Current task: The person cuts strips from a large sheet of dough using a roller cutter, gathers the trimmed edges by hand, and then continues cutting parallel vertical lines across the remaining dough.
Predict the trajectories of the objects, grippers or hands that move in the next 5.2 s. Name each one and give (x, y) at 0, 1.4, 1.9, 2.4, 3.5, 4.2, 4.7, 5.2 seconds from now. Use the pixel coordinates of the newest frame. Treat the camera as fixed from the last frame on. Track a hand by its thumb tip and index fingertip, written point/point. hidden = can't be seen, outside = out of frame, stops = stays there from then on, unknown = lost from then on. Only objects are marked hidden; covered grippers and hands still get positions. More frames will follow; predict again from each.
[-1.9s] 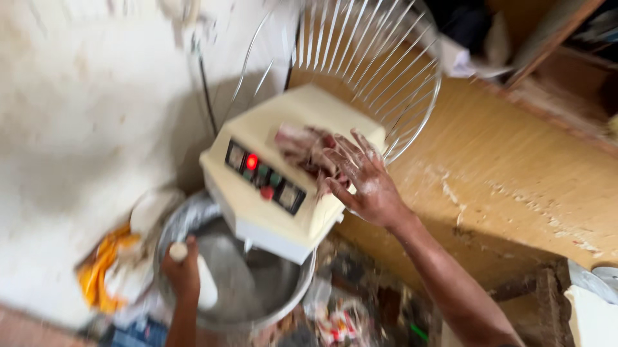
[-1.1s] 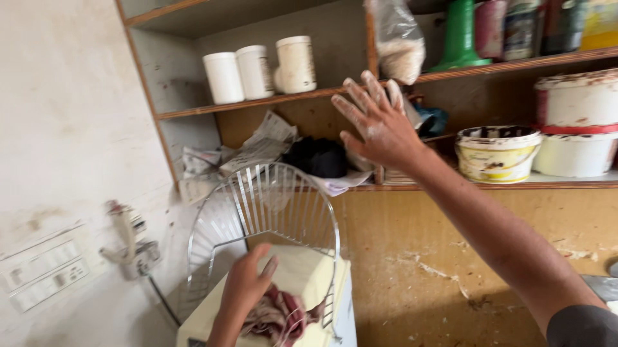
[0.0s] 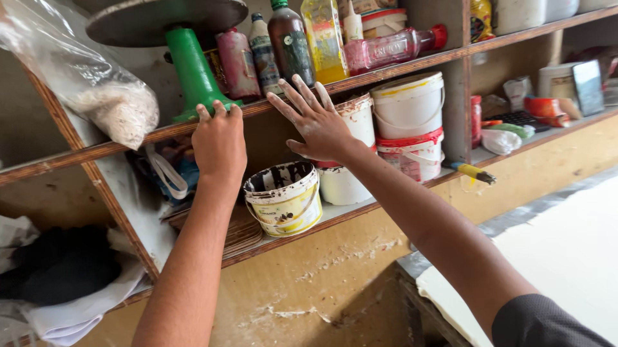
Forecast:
roller cutter with black handle: hidden (424, 240) (424, 240) (424, 240) outside (453, 310) (441, 302) (423, 294)
left hand: (229, 128)/(230, 106) (367, 260)/(362, 249) (443, 268)/(431, 257) (413, 243)/(413, 239) (522, 340)/(518, 342) (450, 328)/(448, 333) (434, 310)/(438, 315) (423, 298)/(425, 300)
right hand: (289, 145)/(271, 94) outside outside outside outside (453, 295)/(468, 302) (441, 289)/(456, 294) (425, 281)/(437, 281)

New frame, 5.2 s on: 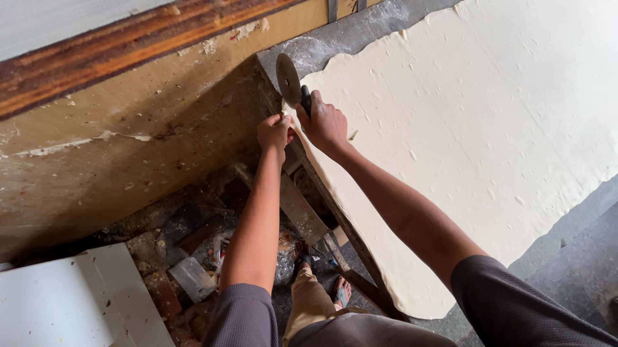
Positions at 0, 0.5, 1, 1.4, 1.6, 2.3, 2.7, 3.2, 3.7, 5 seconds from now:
roller cutter with black handle: (290, 83) (288, 79) (287, 87) (284, 85) (285, 83) (302, 98) (313, 115) (322, 139) (332, 163) (351, 177)
short trimmed dough strip: hidden hidden hidden hidden hidden (288, 112) (288, 117) (300, 182) (319, 226) (349, 225)
left hand: (288, 116)/(290, 115) (287, 116)/(288, 114) (287, 116)/(286, 113) (288, 117)/(288, 115) (287, 116)/(289, 114) (287, 117)/(286, 115) (283, 121)/(284, 119) (282, 182)/(282, 177) (307, 259)/(305, 255) (359, 230)/(352, 231)
right hand: (296, 106)/(312, 105) (293, 99)/(310, 98) (294, 111)/(309, 107) (292, 111)/(307, 105) (292, 108)/(307, 103) (306, 127)/(320, 119) (321, 149)/(334, 145) (342, 185)/(355, 177) (363, 224)/(376, 217) (369, 237)/(384, 229)

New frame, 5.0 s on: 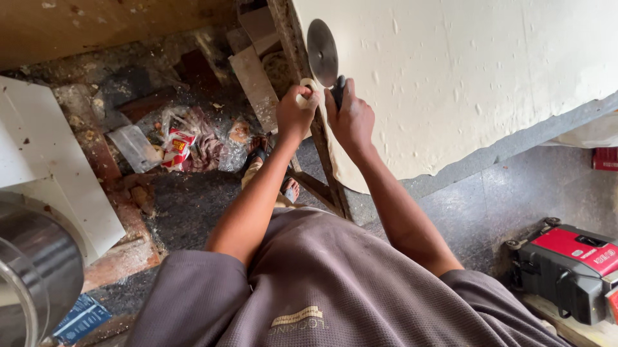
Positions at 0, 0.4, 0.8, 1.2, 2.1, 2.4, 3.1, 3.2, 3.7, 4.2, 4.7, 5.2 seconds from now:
roller cutter with black handle: (323, 58) (335, 91) (348, 148) (364, 202) (438, 212) (438, 199) (411, 130) (397, 153) (362, 188) (398, 177) (445, 155) (491, 134)
short trimmed dough strip: (309, 94) (308, 93) (311, 118) (294, 162) (422, 123) stops
left hand: (317, 91)/(310, 93) (315, 95)/(310, 94) (300, 106)/(298, 107) (275, 139)/(275, 138) (360, 103)/(347, 72) (327, 45)/(310, 12) (367, 194)/(339, 175) (371, 204)/(344, 193) (398, 224)/(371, 222) (440, 201)/(413, 202) (479, 185)/(452, 186) (530, 185)/(500, 186)
right hand: (326, 93)/(342, 89) (335, 123)/(350, 122) (349, 178)/(361, 178) (367, 228)/(379, 231) (426, 231)/(424, 228) (430, 225)/(430, 226) (431, 145)/(441, 140) (423, 162)/(425, 155) (386, 186)/(386, 171) (419, 176)/(418, 163) (466, 153)/(462, 140) (509, 134)/(507, 122)

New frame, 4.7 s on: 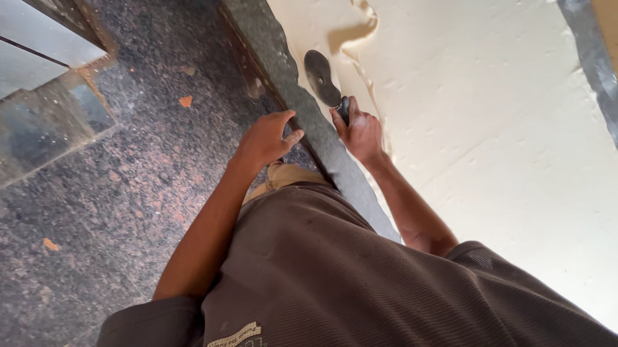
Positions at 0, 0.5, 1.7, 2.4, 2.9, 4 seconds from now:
roller cutter with black handle: (324, 82) (363, 141) (452, 296) (481, 336) outside outside
left hand: (301, 134)/(290, 112) (318, 220)/(305, 196) (411, 304)/(405, 273) (411, 293)/(403, 266) (419, 299)/(422, 288) outside/(474, 340)
right hand: (334, 111)/(347, 105) (368, 169)/(381, 162) (459, 320)/(468, 315) outside outside outside

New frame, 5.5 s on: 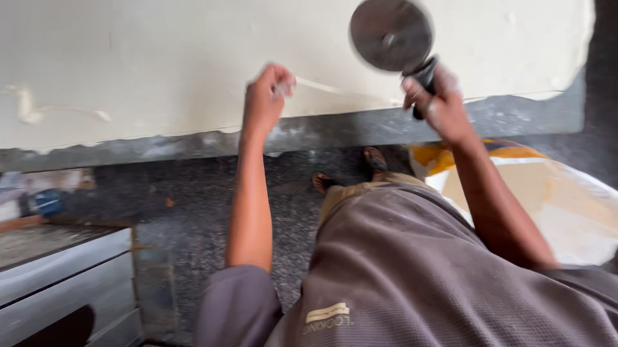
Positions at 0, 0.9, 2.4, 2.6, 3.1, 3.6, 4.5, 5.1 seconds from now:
roller cutter with black handle: (394, 41) (266, 118) (66, 59) (106, 61) (203, 107) (259, 94) (213, 77) (101, 44)
short trimmed dough strip: (31, 114) (31, 114) (31, 114) (31, 114) (31, 114) (33, 111) (38, 105) (116, 110)
long thin trimmed dough strip: (314, 85) (207, 81) (187, 104) (208, 81) stops
left hand: (287, 81)/(288, 80) (161, 137)/(159, 143) (77, 100)/(82, 93) (75, 73)/(77, 71) (187, 134)/(184, 125) (185, 121)/(188, 116) (39, 92)/(17, 91) (62, 64)/(37, 53)
right hand: (404, 86)/(409, 82) (280, 146)/(288, 137) (80, 95)/(90, 90) (114, 99)/(124, 95) (191, 131)/(201, 134) (238, 122)/(252, 119) (206, 104)/(216, 103) (108, 75)/(116, 74)

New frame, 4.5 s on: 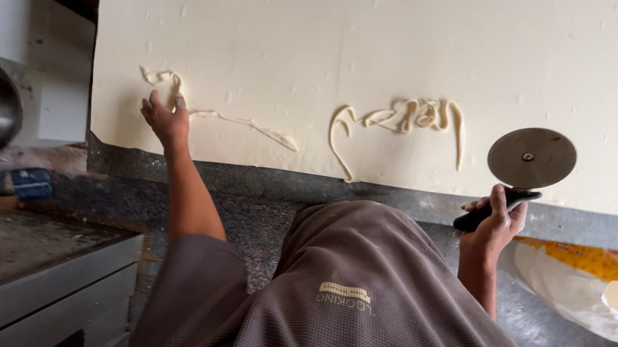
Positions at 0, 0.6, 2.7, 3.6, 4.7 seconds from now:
roller cutter with black handle: (528, 163) (387, 89) hidden outside outside
short trimmed dough strip: (188, 112) (408, 86) stops
left hand: (190, 96)/(162, 88) (244, 75)/(219, 55) outside outside outside
right hand: (497, 186)/(506, 187) (378, 124)/(384, 124) unknown

